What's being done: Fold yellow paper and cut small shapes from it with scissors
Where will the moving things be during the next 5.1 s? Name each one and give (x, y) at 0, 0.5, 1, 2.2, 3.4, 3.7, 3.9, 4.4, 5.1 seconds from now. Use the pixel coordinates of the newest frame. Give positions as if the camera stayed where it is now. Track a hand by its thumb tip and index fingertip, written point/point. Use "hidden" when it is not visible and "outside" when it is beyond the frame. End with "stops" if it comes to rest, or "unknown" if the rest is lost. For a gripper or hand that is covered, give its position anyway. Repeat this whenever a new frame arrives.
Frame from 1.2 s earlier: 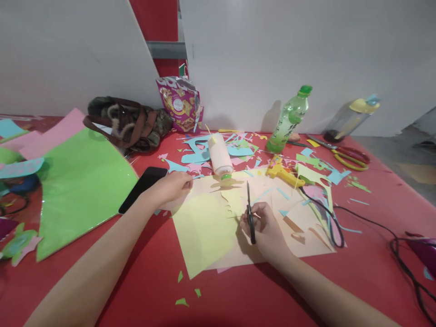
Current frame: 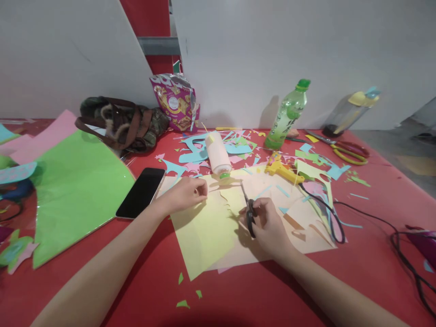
black-handled scissors: (249, 209) (240, 218) (240, 218) (241, 218) (265, 205) (270, 202) (271, 201) (273, 202) (257, 220)
large yellow paper sheet: (206, 232) (206, 232) (207, 235) (208, 237) (206, 244) stops
left hand: (202, 195)/(201, 197) (213, 197)/(215, 203) (221, 198)/(224, 202) (229, 201)/(231, 205) (226, 198)/(227, 201) (230, 202)/(229, 204) (231, 205)/(229, 201) (235, 212)/(235, 212) (236, 207)/(228, 202)
right hand: (244, 217)/(256, 209) (238, 229)/(243, 221) (242, 227)/(243, 219) (243, 226)/(244, 217) (250, 210)/(266, 203) (256, 206)/(272, 201) (257, 205)/(274, 200) (258, 203)/(275, 199) (244, 225)/(257, 216)

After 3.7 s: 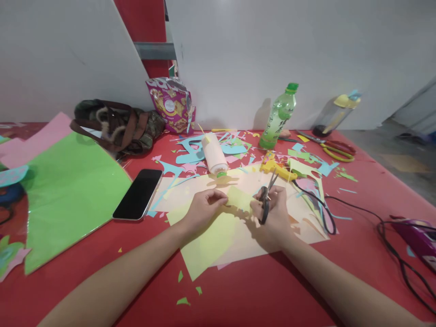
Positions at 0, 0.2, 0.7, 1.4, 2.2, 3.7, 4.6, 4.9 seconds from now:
black-handled scissors: (266, 197) (266, 196) (268, 197) (254, 215) (249, 218) (254, 212) (243, 213) (242, 214)
yellow paper strip: (239, 199) (240, 199) (241, 203) (237, 196) (235, 197) (231, 184) (240, 179) (236, 179)
left hand: (227, 199)/(226, 202) (229, 202)/(226, 199) (232, 209)/(233, 209) (234, 203)/(225, 199) (234, 206)/(225, 204) (225, 194)/(223, 203) (233, 193)/(230, 202) (233, 194)/(229, 204)
right hand: (252, 202)/(267, 196) (253, 200)/(269, 195) (254, 199)/(270, 195) (242, 219)/(253, 211) (239, 223)/(246, 213) (245, 218)/(255, 217) (242, 219)/(244, 217) (240, 220)/(243, 218)

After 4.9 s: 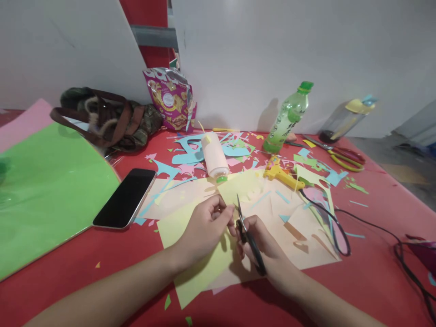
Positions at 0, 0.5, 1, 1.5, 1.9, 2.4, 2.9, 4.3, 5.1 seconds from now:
black-handled scissors: (245, 231) (244, 231) (242, 233) (238, 237) (238, 241) (236, 249) (235, 251) (264, 215) (265, 221)
yellow paper strip: (239, 188) (241, 186) (244, 191) (243, 200) (240, 208) (231, 220) (223, 230) hidden hidden
small folded yellow paper shape: hidden hidden hidden hidden hidden hidden hidden (230, 221) (242, 235)
left hand: (235, 205)/(230, 218) (235, 206)/(229, 218) (232, 207)/(225, 218) (223, 211)/(215, 220) (218, 217)/(205, 221) (207, 227)/(197, 228) (198, 234)/(192, 232) (233, 220)/(225, 226) (243, 236)/(235, 248)
right hand: (243, 240)/(246, 235) (243, 241)/(248, 238) (240, 245)/(245, 240) (235, 252)/(245, 245) (232, 259)/(244, 247) (234, 270)/(238, 242) (233, 272)/(235, 237) (249, 227)/(261, 203) (244, 230)/(260, 212)

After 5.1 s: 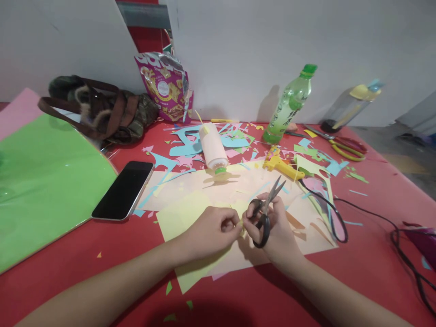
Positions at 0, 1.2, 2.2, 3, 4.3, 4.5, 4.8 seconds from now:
black-handled scissors: (264, 210) (262, 208) (259, 210) (262, 208) (249, 214) (252, 215) (250, 218)
small folded yellow paper shape: (241, 224) (241, 224) (238, 226) (240, 221) (229, 164) (239, 168) (242, 182)
left hand: (242, 225)/(235, 237) (240, 223)/(235, 235) (236, 228)/(231, 238) (233, 227)/(230, 234) (229, 167)/(219, 180) (237, 168)/(229, 182) (241, 183)/(233, 194)
right hand: (243, 220)/(259, 201) (244, 219)/(259, 201) (240, 224)/(254, 204) (243, 218)/(257, 202) (253, 229)/(239, 203) (260, 234)/(240, 199) (256, 236)/(239, 200)

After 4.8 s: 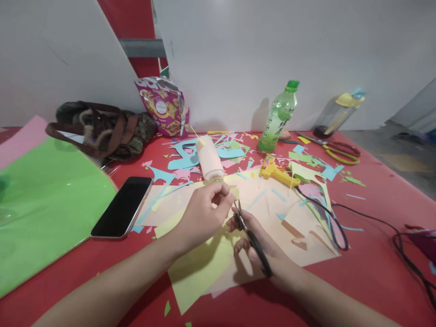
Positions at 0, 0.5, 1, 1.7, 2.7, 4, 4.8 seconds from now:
small folded yellow paper shape: (234, 193) (234, 200) (234, 203) (233, 201) (234, 203) (234, 206) (229, 214)
left hand: (234, 194)/(226, 205) (233, 201)/(227, 212) (231, 204)/(227, 217) (232, 202)/(226, 216) (235, 205)/(228, 218) (234, 208)/(229, 221) (227, 211)/(215, 219)
right hand: (249, 248)/(234, 211) (250, 246)/(234, 211) (245, 240)/(232, 214) (246, 243)/(232, 221) (246, 241)/(231, 218) (249, 247)/(231, 221) (243, 251)/(229, 226)

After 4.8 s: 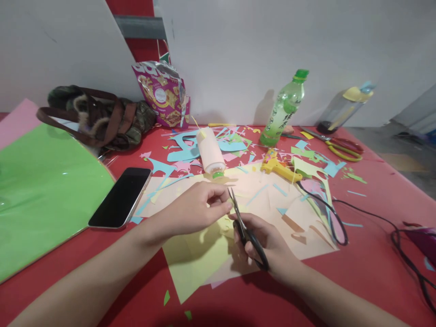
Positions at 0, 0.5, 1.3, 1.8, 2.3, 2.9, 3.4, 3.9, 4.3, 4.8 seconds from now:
black-handled scissors: (243, 227) (259, 222) (257, 222) (258, 221) (260, 219) (246, 223) stops
small folded yellow paper shape: (232, 207) (236, 224) (238, 231) (238, 229) (241, 227) (237, 198) (239, 203) stops
left hand: (230, 204)/(217, 212) (233, 225)/(220, 231) (231, 232)/(221, 235) (230, 230)/(224, 234) (236, 224)/(232, 233) (234, 199)/(232, 210) (237, 203)/(235, 215) (240, 204)/(236, 218) (240, 203)/(236, 217) (237, 202)/(235, 213)
right hand: (246, 245)/(231, 220) (244, 234)/(248, 209) (238, 231)/(247, 214) (238, 229)/(248, 213) (242, 226)/(248, 210) (248, 234)/(231, 210) (247, 234)/(232, 212) (248, 233)/(233, 213) stops

